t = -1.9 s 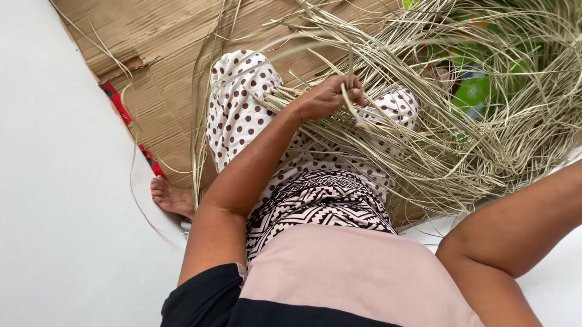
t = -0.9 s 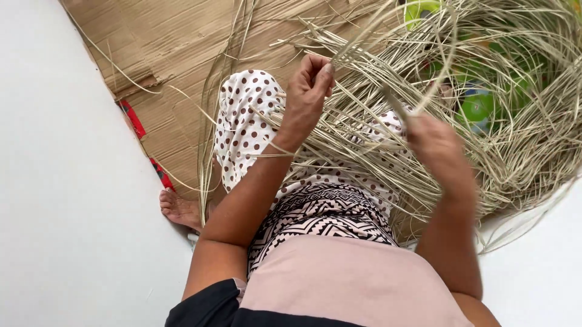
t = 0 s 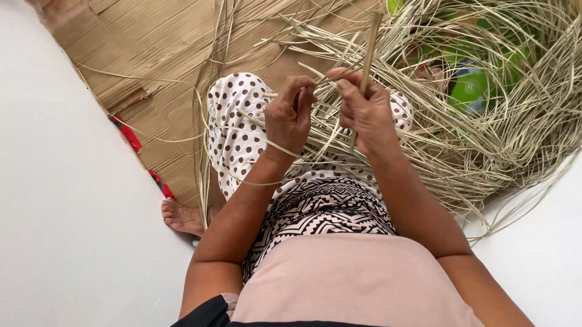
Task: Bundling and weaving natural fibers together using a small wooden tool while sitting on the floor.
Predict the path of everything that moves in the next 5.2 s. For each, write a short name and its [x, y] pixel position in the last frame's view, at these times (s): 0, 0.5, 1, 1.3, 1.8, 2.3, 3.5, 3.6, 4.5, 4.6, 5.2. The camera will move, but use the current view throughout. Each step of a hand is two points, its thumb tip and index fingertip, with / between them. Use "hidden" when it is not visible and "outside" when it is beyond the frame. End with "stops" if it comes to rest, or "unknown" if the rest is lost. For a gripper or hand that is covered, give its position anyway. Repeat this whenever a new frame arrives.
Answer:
flat wooden scraping stick: [366, 80] [348, 94] [334, 105] [327, 111] [314, 101] [335, 134] [318, 104] [315, 109] [335, 119] [322, 121] [346, 75]
small bunch of pale fiber strips: [322, 81] [266, 59] [273, 75] [269, 78] [316, 113] [324, 125] [316, 121] [314, 124] [307, 99] [309, 107] [306, 105]
left hand: [312, 85]/[318, 85] [170, 73]/[176, 68] [272, 90]/[271, 90] [270, 94]/[273, 96] [311, 113]/[316, 123] [313, 118]/[313, 134] [310, 126]/[316, 125] [306, 126]/[311, 130] [295, 102]/[298, 109] [299, 105]/[303, 112] [274, 129]/[276, 136]

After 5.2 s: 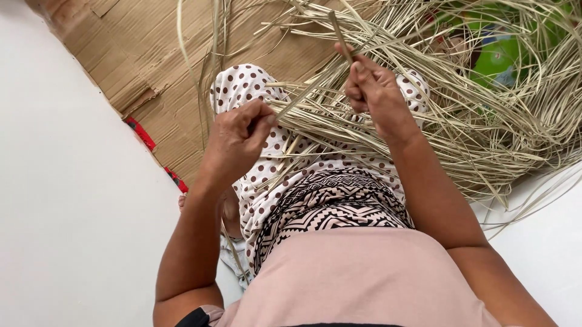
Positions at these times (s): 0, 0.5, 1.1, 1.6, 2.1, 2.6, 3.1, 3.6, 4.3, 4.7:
flat wooden scraping stick: [348, 56] [333, 97] [354, 64] [332, 92] [321, 101] [346, 104] [312, 117] [391, 81] [298, 104] [361, 49]
small bunch of pale fiber strips: [305, 93] [305, 92] [328, 94] [317, 89] [312, 109] [301, 113] [305, 115] [318, 102] [298, 110] [302, 102]
left hand: [272, 121]/[275, 129] [293, 95]/[289, 76] [315, 107]/[318, 114] [305, 97]/[310, 100] [304, 119]/[307, 125] [259, 130]/[263, 130] [304, 116]/[309, 122] [262, 126]/[265, 131] [292, 111]/[297, 117] [263, 137]/[266, 139]
right hand: [358, 61]/[339, 43] [339, 87]/[315, 81] [358, 76]/[345, 57] [338, 100]/[332, 106] [324, 98]/[330, 121] [351, 87]/[348, 115] [314, 106]/[318, 127] [397, 63]/[387, 94] [316, 110]/[299, 91] [366, 59]/[354, 39]

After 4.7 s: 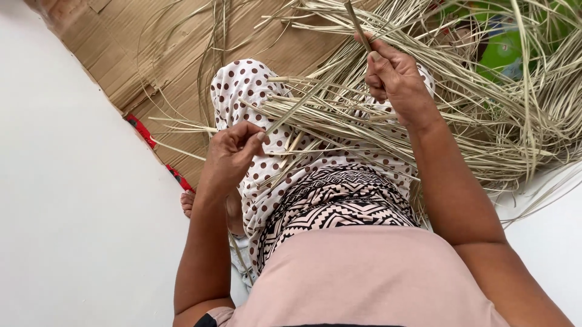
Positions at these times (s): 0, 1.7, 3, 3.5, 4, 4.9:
flat wooden scraping stick: [366, 44] [470, 17] [368, 69] [290, 103] [337, 101] [294, 100]
small bunch of pale fiber strips: [305, 100] [270, 92] [310, 105] [299, 117] [281, 122] [299, 114]
left hand: [265, 135]/[268, 137] [261, 102]/[269, 108] [270, 140]/[272, 148] [296, 122]/[302, 132] [238, 149]/[242, 156] [296, 117]/[302, 120]
right hand: [371, 55]/[358, 33] outside [368, 54]/[372, 80] [301, 117]/[302, 129] [335, 82]/[336, 114] [303, 111]/[313, 130]

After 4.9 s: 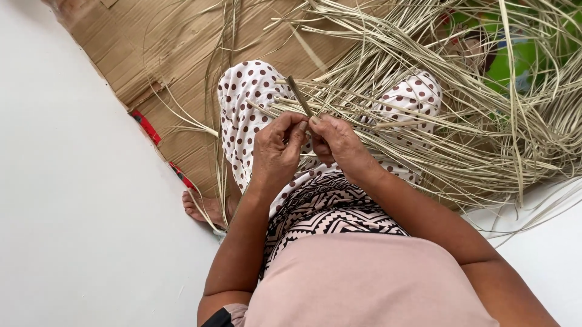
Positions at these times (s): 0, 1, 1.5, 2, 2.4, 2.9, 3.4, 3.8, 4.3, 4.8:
flat wooden scraping stick: [305, 106] [308, 108] [337, 77] [317, 96] [333, 67] [318, 101] [331, 108] [307, 104] [300, 108] [342, 116]
small bunch of pale fiber strips: [309, 121] [309, 110] [306, 114] [321, 103] [318, 100] [313, 103] [312, 121] [281, 134] [311, 125] [309, 123]
left hand: [306, 123]/[312, 127] [301, 112]/[308, 118] [275, 148]/[281, 151] [314, 109]/[319, 113] [300, 128]/[306, 137] [304, 115]/[311, 121] [297, 135]/[301, 142] [253, 145]/[257, 144] [305, 132]/[312, 134] [287, 140]/[292, 143]
right hand: [313, 117]/[321, 137] [330, 118]/[309, 101] [352, 89]/[333, 72] [338, 110]/[317, 95] [349, 82]/[333, 66] [331, 113]/[327, 118] [332, 103]/[337, 123] [320, 113]/[321, 129] [307, 124]/[310, 138] [341, 102]/[344, 122]

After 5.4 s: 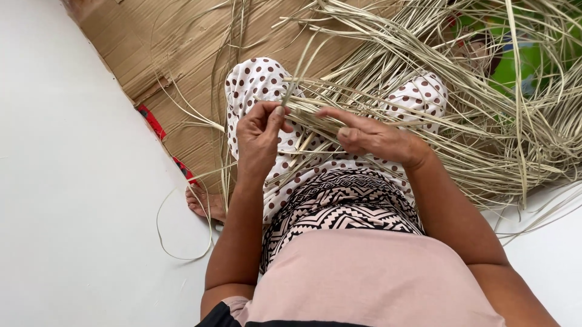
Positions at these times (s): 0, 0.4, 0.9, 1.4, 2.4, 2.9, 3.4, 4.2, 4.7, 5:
flat wooden scraping stick: [328, 103] [316, 97] [312, 108] [318, 98] [309, 96] [304, 95] [435, 54] [461, 53] [474, 52] [480, 61]
small bunch of pale fiber strips: [289, 93] [307, 109] [306, 113] [290, 127] [268, 125] [314, 110] [279, 119] [203, 88] [202, 98] [202, 103]
left hand: [282, 109]/[290, 113] [298, 121]/[303, 127] [298, 123]/[304, 128] [272, 149]/[266, 131] [262, 145]/[266, 147] [311, 119]/[316, 116] [267, 130]/[274, 134] [204, 136]/[209, 126] unknown
right hand: [336, 128]/[318, 115] [330, 109]/[314, 88] [330, 115]/[311, 98] [332, 111]/[316, 94] outside [317, 107]/[315, 117] [464, 1]/[444, 29] outside [510, 14]/[482, 24] [501, 20]/[486, 26]

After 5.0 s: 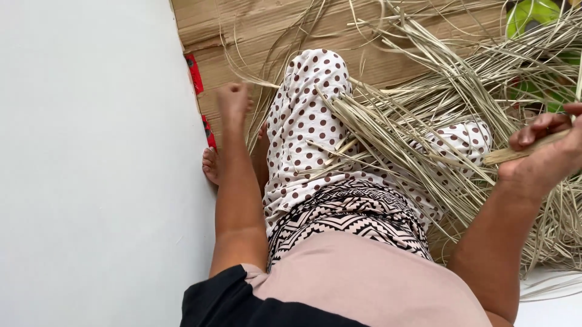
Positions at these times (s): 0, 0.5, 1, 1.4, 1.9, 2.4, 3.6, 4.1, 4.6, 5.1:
flat wooden scraping stick: [550, 141] [568, 131] [517, 89] [472, 54] [580, 88] hidden [509, 64] [410, 113] [460, 47] [562, 70]
small bunch of pale fiber strips: [255, 82] [254, 84] [242, 36] [379, 117] [425, 101] [391, 115] [429, 126] [398, 126] [408, 120] [419, 119]
left hand: [243, 82]/[244, 87] [260, 86]/[257, 98] [270, 62]/[264, 62] [343, 140]/[345, 120] [338, 131]/[345, 128] [358, 129]/[366, 143] [387, 165]/[377, 182] [392, 135]/[390, 142] [380, 149]/[379, 166] [365, 143]/[362, 157]
right hand: outside/[569, 111] [562, 114]/[543, 119] [408, 115]/[402, 111] [444, 57]/[427, 61] outside outside [512, 36]/[504, 68] [402, 111]/[411, 110] [447, 52]/[452, 74] [556, 63]/[551, 59]

